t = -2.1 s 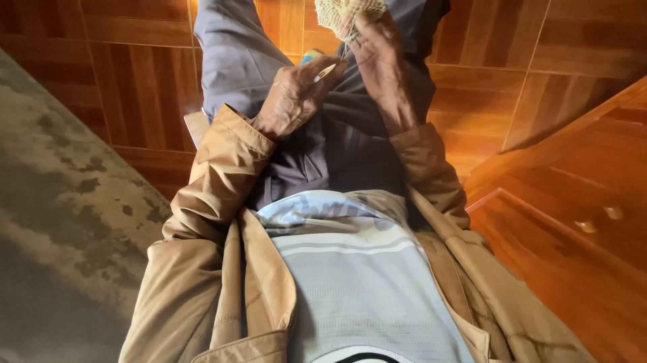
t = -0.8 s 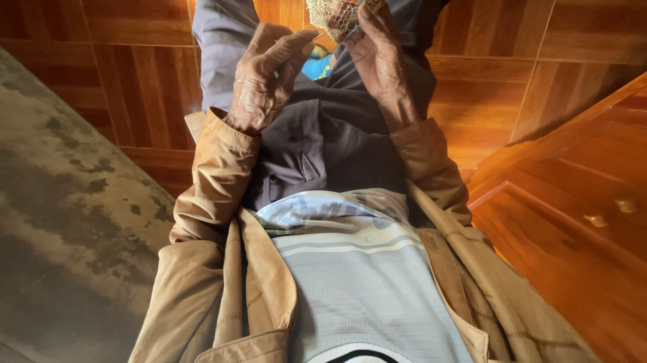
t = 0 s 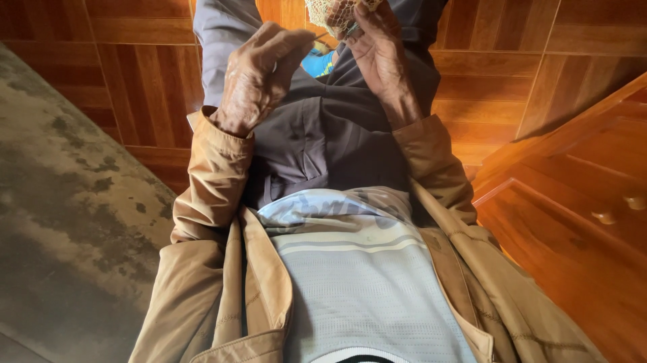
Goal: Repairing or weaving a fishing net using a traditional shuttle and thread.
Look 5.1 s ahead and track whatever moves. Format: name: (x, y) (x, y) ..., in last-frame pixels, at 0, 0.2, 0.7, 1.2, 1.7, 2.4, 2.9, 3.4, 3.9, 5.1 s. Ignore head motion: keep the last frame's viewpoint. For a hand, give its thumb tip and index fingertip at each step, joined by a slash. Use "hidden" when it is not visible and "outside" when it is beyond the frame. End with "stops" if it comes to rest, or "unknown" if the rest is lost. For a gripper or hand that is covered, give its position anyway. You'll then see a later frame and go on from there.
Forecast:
slim wooden netting shuttle: (315, 37) (320, 25) (321, 24) (316, 38) (315, 41) (259, 61) (259, 69) (224, 66) (187, 104) (319, 20)
left hand: (307, 48)/(312, 36) (315, 39)/(319, 21) (316, 36)/(317, 20) (313, 52)/(314, 37) (312, 59)/(317, 42) (255, 82)/(260, 48) (260, 90)/(262, 58) (225, 81)/(229, 47) (196, 119)/(209, 79) (312, 29)/(312, 16)
right hand: (356, 15)/(364, 3) (355, 16)/outside (353, 15)/(359, 5) (354, 16)/(360, 10) (356, 15)/(357, 6) (356, 10)/(361, 16) (358, 12)/(362, 12) (357, 10)/(358, 12) (356, 10)/(380, 34) (348, 12)/(341, 5)

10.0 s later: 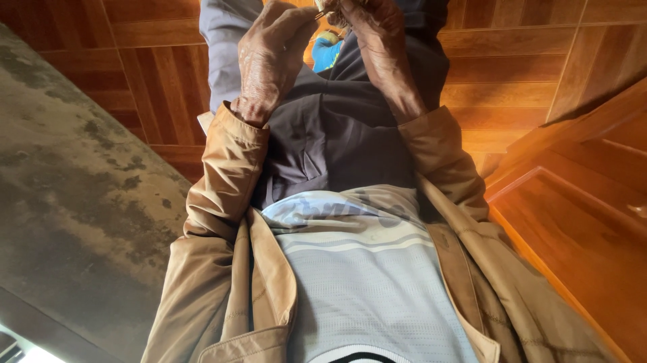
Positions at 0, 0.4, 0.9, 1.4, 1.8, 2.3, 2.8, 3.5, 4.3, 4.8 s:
cream mesh fishing net: (332, 8) (333, 9) (333, 9) (333, 6) (334, 7) (339, 8) (347, 4) outside (330, 7) (318, 10)
left hand: (317, 23)/(317, 14) (321, 24)/(322, 12) (324, 23)/(325, 15) (327, 19)/(325, 14) (327, 26)/(331, 12) (330, 20)/(333, 8) (327, 6)/outside (344, 7)/outside (353, 8)/outside (390, 30)/(416, 14)
right hand: outside/(335, 6) outside/(337, 1) outside outside (346, 5)/(346, 4) (341, 4)/(343, 10) (339, 9)/(335, 15) (343, 18)/(341, 12) (330, 26)/(332, 27) (399, 15)/(407, 12)

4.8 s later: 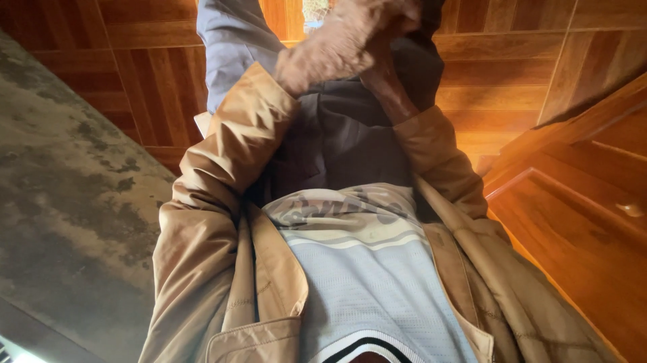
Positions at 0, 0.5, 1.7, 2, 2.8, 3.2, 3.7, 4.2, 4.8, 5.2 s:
cream mesh fishing net: (317, 11) outside outside outside (338, 1) (336, 1) outside (336, 0) stops
slim wooden netting shuttle: hidden hidden (316, 69) (320, 73) (321, 70) (326, 72) (326, 66) (326, 64) (316, 43) (315, 43)
left hand: (390, 30)/(416, 14) (302, 1)/(314, 6) (317, 28)/(320, 41) (321, 32)/(329, 34) (331, 27)/(335, 25) (338, 29)/(341, 31) (335, 24)/(337, 29) (336, 20)/(336, 28) (323, 2)/(323, 0) (319, 3)/outside
right hand: (397, 16)/(405, 14) (338, 12)/(347, 18) outside outside outside outside outside outside/(364, 0) outside outside

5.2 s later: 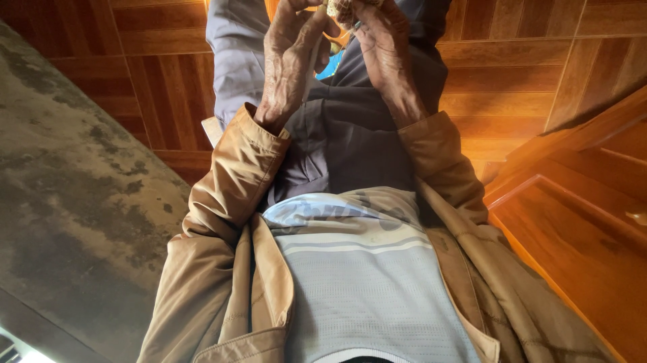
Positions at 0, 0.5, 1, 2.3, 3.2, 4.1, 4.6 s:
cream mesh fishing net: (341, 10) (341, 14) (345, 15) (341, 17) (341, 17) (334, 21) (336, 20)
slim wooden netting shuttle: (317, 48) hidden hidden hidden (257, 115) (245, 130) (238, 147)
left hand: (322, 10)/(323, 6) (321, 2)/outside (324, 5)/(325, 30) (296, 88)/(319, 29) (267, 124)/(281, 100) (254, 134)/(274, 108) (248, 150)/(267, 126)
right hand: (356, 4)/outside (348, 10)/(352, 2) (346, 10)/(349, 5) (346, 9)/(343, 5) (347, 12)/(348, 9) (347, 13)/(360, 17) (348, 12)/(358, 8)

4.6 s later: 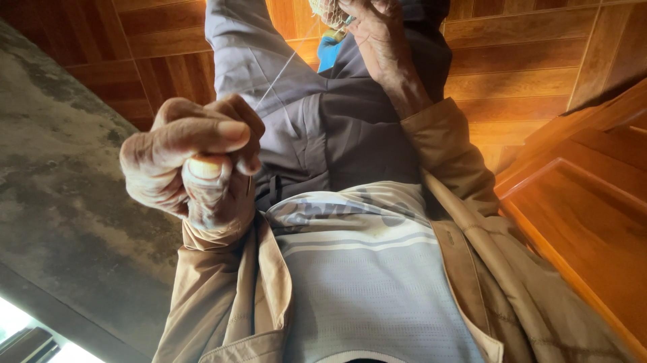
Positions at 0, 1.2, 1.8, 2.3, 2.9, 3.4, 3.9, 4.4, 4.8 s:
slim wooden netting shuttle: (207, 158) (203, 155) (213, 150) (247, 169) (260, 194) (240, 217) (219, 242) hidden hidden
left hand: (216, 162)/(239, 134) (214, 152)/(234, 127) (215, 155)/(237, 126) (254, 178)/(273, 150) (261, 194)/(284, 188) (245, 218)/(274, 214) (228, 237)/(254, 236) (159, 213)/(189, 192) (290, 27)/(284, 29)
right hand: (342, 1)/outside outside outside stops

